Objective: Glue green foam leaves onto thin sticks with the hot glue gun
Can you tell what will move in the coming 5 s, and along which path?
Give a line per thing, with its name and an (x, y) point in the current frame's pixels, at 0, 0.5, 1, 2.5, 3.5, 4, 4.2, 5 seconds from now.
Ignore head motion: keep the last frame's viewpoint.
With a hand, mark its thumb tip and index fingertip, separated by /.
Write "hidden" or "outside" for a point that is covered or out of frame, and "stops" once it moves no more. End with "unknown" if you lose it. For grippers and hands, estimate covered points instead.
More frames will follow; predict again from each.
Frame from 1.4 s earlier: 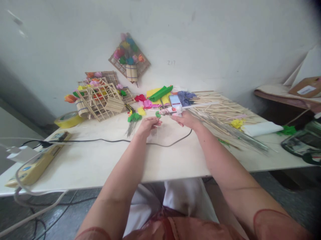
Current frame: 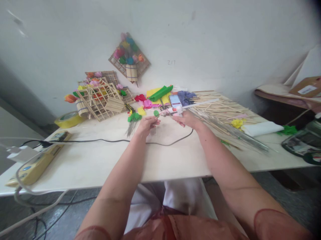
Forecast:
white hot glue gun: (176, 111) (176, 111) (167, 120) (170, 123) stops
green foam leaf: (156, 113) (155, 113) (150, 109) (158, 112) stops
left hand: (159, 118)/(157, 119) (158, 118)/(157, 118) (153, 114)/(153, 114) (160, 117)/(160, 118) stops
right hand: (171, 118)/(177, 121) (171, 118)/(179, 121) (169, 123)/(167, 117) (191, 118)/(189, 119) (189, 115)/(186, 115) (184, 115)/(183, 115) (189, 113)/(187, 113) (212, 100)/(212, 100)

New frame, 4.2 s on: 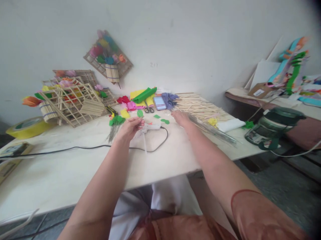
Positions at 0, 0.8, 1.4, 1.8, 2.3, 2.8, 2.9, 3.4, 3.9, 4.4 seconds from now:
green foam leaf: (140, 114) (142, 115) (143, 117) (144, 116) (152, 119) (157, 122) (154, 120) (155, 122) (154, 120) (151, 117)
thin wooden stick: hidden hidden hidden (189, 90) (175, 104) (157, 121) hidden hidden hidden (153, 135)
left hand: (143, 119)/(143, 120) (144, 121)/(144, 121) (146, 121)/(146, 123) (146, 121)/(146, 122) (153, 125)/(152, 124) (156, 128)/(156, 128) (155, 126)/(155, 126) (155, 127)/(155, 127) (155, 126)/(155, 126) (153, 124)/(152, 124)
right hand: (172, 115)/(171, 115) (192, 101)/(192, 102) (188, 104)/(188, 105) (187, 90)/(186, 92) (153, 119)/(154, 118) (157, 115)/(158, 115) (155, 117)/(157, 117) (155, 118)/(156, 118) (153, 117)/(157, 117) (151, 122)/(152, 122)

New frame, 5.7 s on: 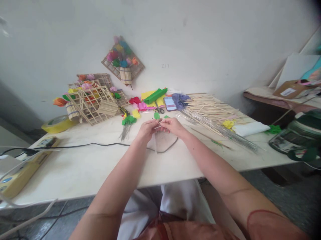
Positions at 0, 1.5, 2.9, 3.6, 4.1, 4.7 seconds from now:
white hot glue gun: (159, 131) (159, 131) (155, 129) (173, 111) (171, 113) (171, 113)
green foam leaf: (156, 115) (157, 115) (138, 111) (145, 114) (150, 115) (149, 115)
thin wooden stick: (156, 131) (157, 130) hidden (149, 133) (151, 134) (151, 134)
left hand: (160, 121)/(161, 121) (160, 121)/(161, 120) (142, 114)/(141, 114) (147, 117)/(148, 118) (150, 120)/(152, 119) (150, 119)/(151, 119)
right hand: (158, 125)/(161, 127) (159, 125)/(160, 127) (161, 132)/(159, 123) (165, 118)/(166, 118) (164, 120)/(167, 125) (164, 119)/(166, 125)

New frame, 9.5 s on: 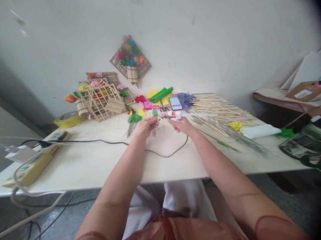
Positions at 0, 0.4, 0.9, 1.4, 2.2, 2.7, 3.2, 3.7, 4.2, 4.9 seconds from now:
white hot glue gun: (175, 115) (175, 115) (175, 114) (175, 114) (176, 113) (176, 113) (167, 121) (162, 127) (169, 128) (169, 128)
green foam leaf: (155, 113) (155, 113) (155, 113) (154, 113) (156, 114) (156, 114) (148, 108) (152, 109) (158, 112) (159, 114)
left hand: (156, 119)/(157, 118) (157, 119)/(157, 118) (157, 119)/(156, 118) (156, 119)/(157, 118) (157, 119)/(157, 119) (157, 119)/(157, 118) (150, 114)/(150, 113) (154, 115)/(154, 114) (159, 119)/(159, 118) (161, 120)/(161, 119)
right hand: (168, 121)/(173, 127) (168, 121)/(173, 127) (168, 121)/(174, 126) (169, 120)/(175, 126) (169, 119)/(175, 125) (169, 119)/(175, 125) (166, 126)/(167, 122) (164, 125)/(165, 122) (182, 122)/(182, 119) (184, 121)/(183, 122)

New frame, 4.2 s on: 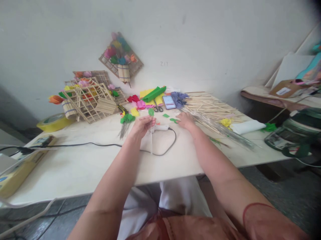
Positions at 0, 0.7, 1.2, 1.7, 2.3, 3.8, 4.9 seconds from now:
green foam leaf: (151, 112) (152, 114) (155, 115) (158, 117) (159, 118) (161, 122) (161, 121)
green foam leaf: (176, 121) (178, 122) (173, 118) (166, 119) (165, 119) (162, 120) (162, 120)
left hand: (152, 118)/(153, 118) (154, 119)/(154, 119) (156, 121)/(156, 120) (158, 123)/(159, 123) (158, 124)/(159, 123) (160, 126)/(161, 125) (160, 126)/(161, 125)
right hand: (176, 121)/(176, 118) (178, 120)/(177, 120) (172, 116)/(173, 115) (166, 116)/(168, 116) (166, 117)/(167, 116) (163, 118)/(163, 117) (160, 119)/(163, 122)

